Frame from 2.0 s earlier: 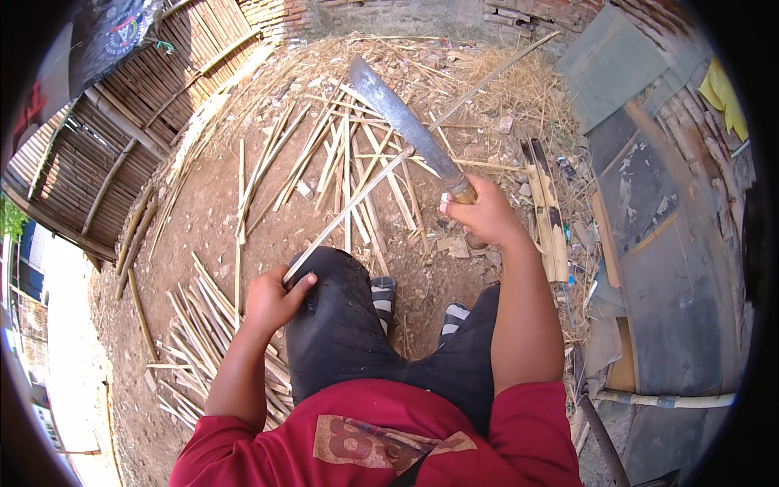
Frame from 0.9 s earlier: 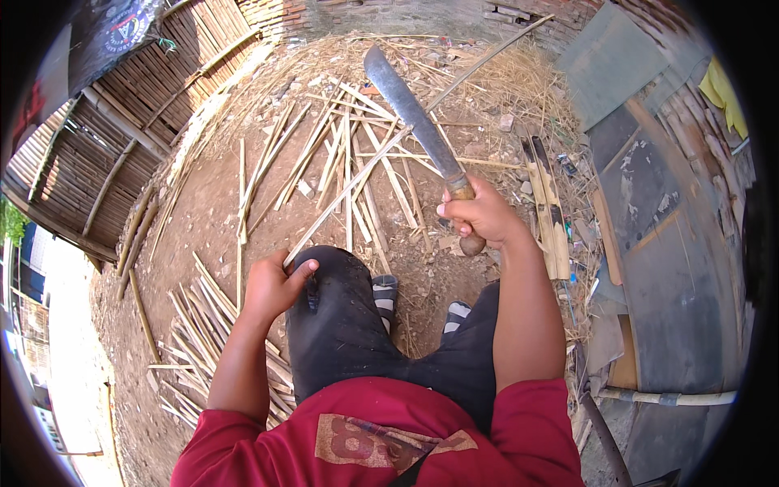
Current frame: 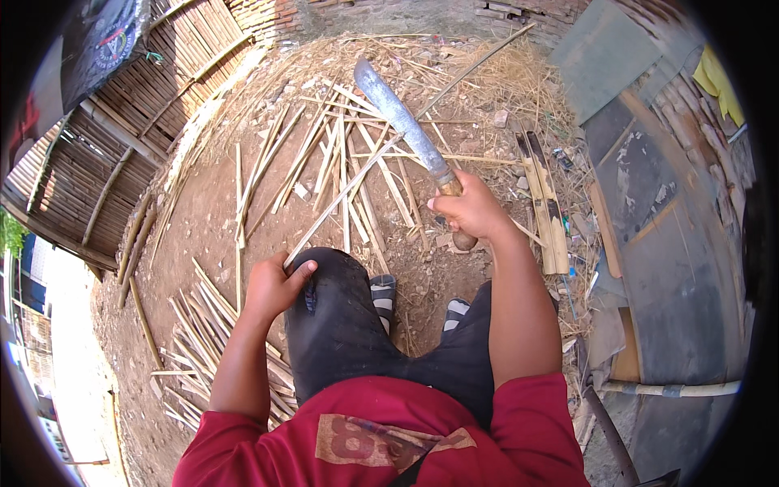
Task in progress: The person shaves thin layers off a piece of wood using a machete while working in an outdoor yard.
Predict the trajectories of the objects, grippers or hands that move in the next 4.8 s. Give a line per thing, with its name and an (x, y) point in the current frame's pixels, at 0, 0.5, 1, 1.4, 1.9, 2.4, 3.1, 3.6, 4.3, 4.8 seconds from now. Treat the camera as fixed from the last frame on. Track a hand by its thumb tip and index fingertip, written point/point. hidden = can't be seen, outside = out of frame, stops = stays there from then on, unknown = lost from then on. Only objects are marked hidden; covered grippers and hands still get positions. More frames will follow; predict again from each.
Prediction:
machete with wooden handle: (420, 142) (380, 158) (396, 148) (362, 167) (354, 186) (348, 206) (451, 119) (411, 134) (366, 207) (378, 192)
long flat bamboo strip: (399, 136) (409, 134) (417, 133) (412, 134) (407, 130) (415, 136) (392, 156) (386, 154) (374, 193) (345, 246)
left hand: (316, 265)/(289, 275) (325, 261)/(297, 270) (329, 267)/(302, 276) (323, 282)/(306, 290) (327, 283)/(313, 292) (335, 287)/(317, 293) (309, 301)/(284, 307) (307, 306)/(279, 312) (290, 341)/(265, 345) (266, 374)/(271, 397)
right hand: (438, 202)/(445, 191) (418, 224)/(423, 210) (432, 209)/(438, 193) (433, 204)/(438, 175) (427, 213)/(428, 189) (420, 207)/(424, 189) (473, 174)/(484, 157) (452, 187)/(459, 166) (432, 206)/(436, 189) (435, 211)/(431, 188)

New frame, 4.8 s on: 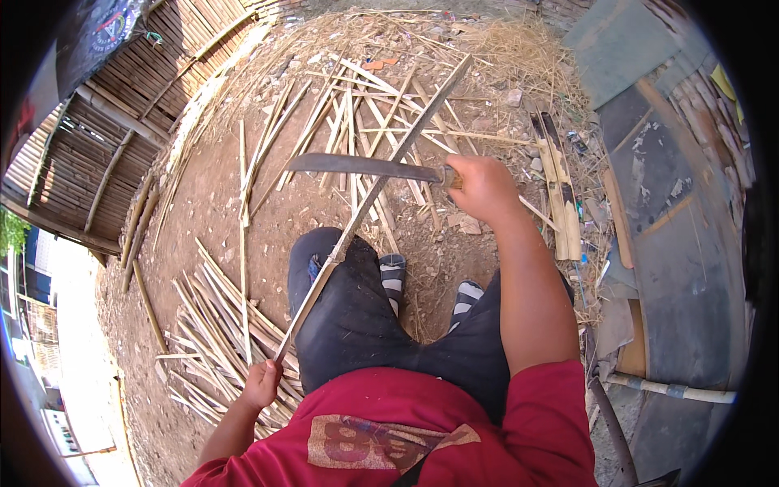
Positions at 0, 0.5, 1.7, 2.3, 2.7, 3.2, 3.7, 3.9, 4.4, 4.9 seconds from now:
machete with wooden handle: (389, 169) (381, 182) (402, 158) (376, 215) (383, 203) (389, 200) (376, 205) (378, 165) (381, 169) (360, 215)
long flat bamboo strip: (353, 225) (353, 233) (343, 237) (338, 247) (336, 247) (336, 247) (343, 237) (362, 194) (389, 160) (375, 162)
left hand: (271, 361)/(276, 384) (277, 359)/(277, 377) (264, 363)/(265, 380) (260, 367)/(257, 381) (257, 366)/(255, 382) (256, 366)/(254, 381) (260, 361)/(261, 382) (271, 334)/(272, 359) (296, 302)/(298, 326) (288, 308)/(297, 343)
right hand: (450, 190)/(446, 166) (439, 202)/(439, 187) (452, 182)/(457, 172) (437, 196)/(434, 182) (445, 189)/(442, 173) (452, 188)/(448, 169) (444, 196)/(436, 175) (446, 191)/(443, 172) (455, 189)/(450, 167) (429, 202)/(430, 187)

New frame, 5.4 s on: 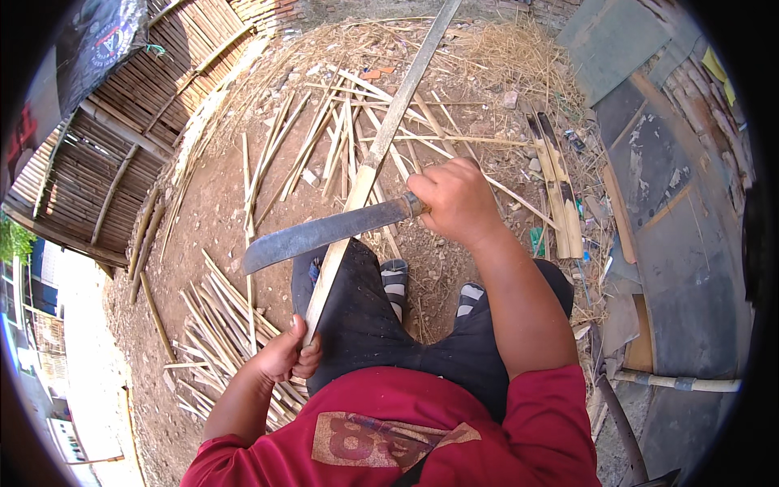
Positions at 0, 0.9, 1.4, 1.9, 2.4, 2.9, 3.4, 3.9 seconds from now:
machete with wooden handle: (359, 220) (331, 230) (319, 246) (318, 245) (336, 202) (407, 148) (445, 177) (423, 195)
long flat bamboo strip: (370, 164) (382, 148) (373, 180) (375, 201) (371, 212) (413, 183) (405, 155) (378, 136)
left hand: (290, 312)/(304, 355) (301, 295)/(316, 340) (296, 308)/(307, 332) (256, 299)/(285, 299) (162, 294)/(219, 238) (197, 141)/(269, 114) (272, 18)/(313, 22) (270, 32)/(303, 35)
right hand: (425, 203)/(422, 186) (397, 228)/(371, 189) (376, 230)/(353, 211) (367, 228)/(348, 211) (382, 221)/(379, 195) (432, 186)/(445, 162) (435, 208)/(447, 207) (423, 232)/(439, 225)

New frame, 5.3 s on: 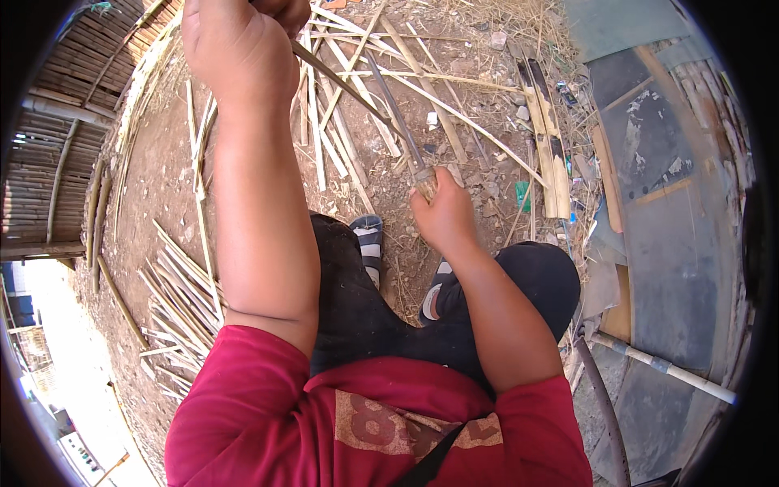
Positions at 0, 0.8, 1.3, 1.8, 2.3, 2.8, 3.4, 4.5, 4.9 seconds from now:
long flat bamboo strip: (355, 96) (360, 93) (364, 94) (372, 96) (375, 99) (375, 104) (383, 103) (377, 108) (376, 109)

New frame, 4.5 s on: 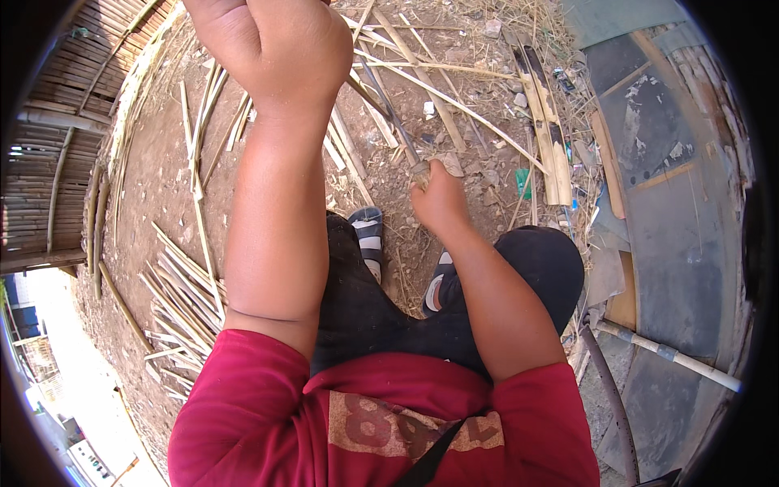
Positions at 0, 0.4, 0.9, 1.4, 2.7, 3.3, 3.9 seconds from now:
machete with wooden handle: (404, 136) (400, 125) (423, 113) (428, 116) (400, 133) (403, 145) (393, 127)
long flat bamboo strip: (365, 95) (364, 97) (361, 98) (357, 100) (364, 94) (349, 99) (354, 96)
right hand: (411, 186)/(425, 174) (410, 182)/(428, 165) (407, 166)/(430, 150) (414, 168)/(434, 154) (411, 190)/(429, 176) (414, 193)/(429, 182) (402, 182)/(415, 167)

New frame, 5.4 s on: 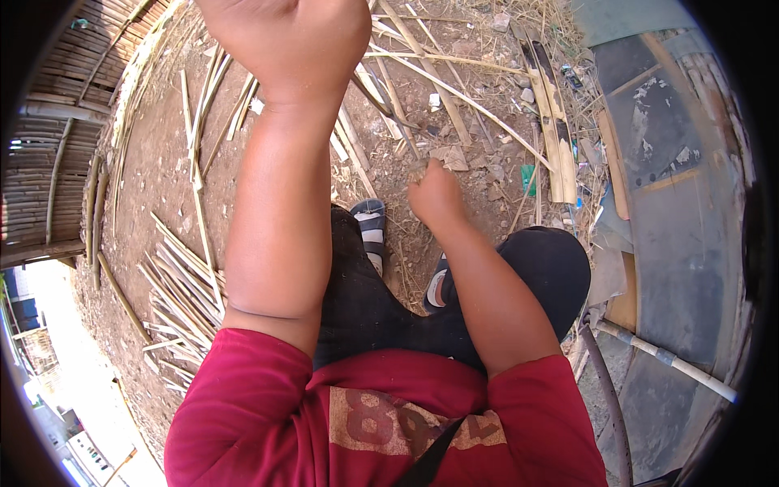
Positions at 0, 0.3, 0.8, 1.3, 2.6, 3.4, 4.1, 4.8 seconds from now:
machete with wooden handle: (408, 136) (433, 125) (424, 116) (439, 128) (577, 88) (557, 75) (357, 180) (404, 81)
long flat bamboo strip: (372, 100) (365, 83) (367, 84) (372, 89) (432, 86) (405, 122) (333, 133) (339, 172)
left hand: outside outside outside outside (61, 286)/(66, 266) (270, 274)/(243, 261) (276, 309)/(277, 323) (276, 320)/(279, 333)
right hand: (417, 184)/(432, 171) (428, 165)/(443, 153) (417, 161)/(432, 149) (413, 155)/(422, 157) (496, 66)/(511, 83) (469, 74)/(484, 88) (454, 200)/(462, 173) (469, 148)/(477, 125)

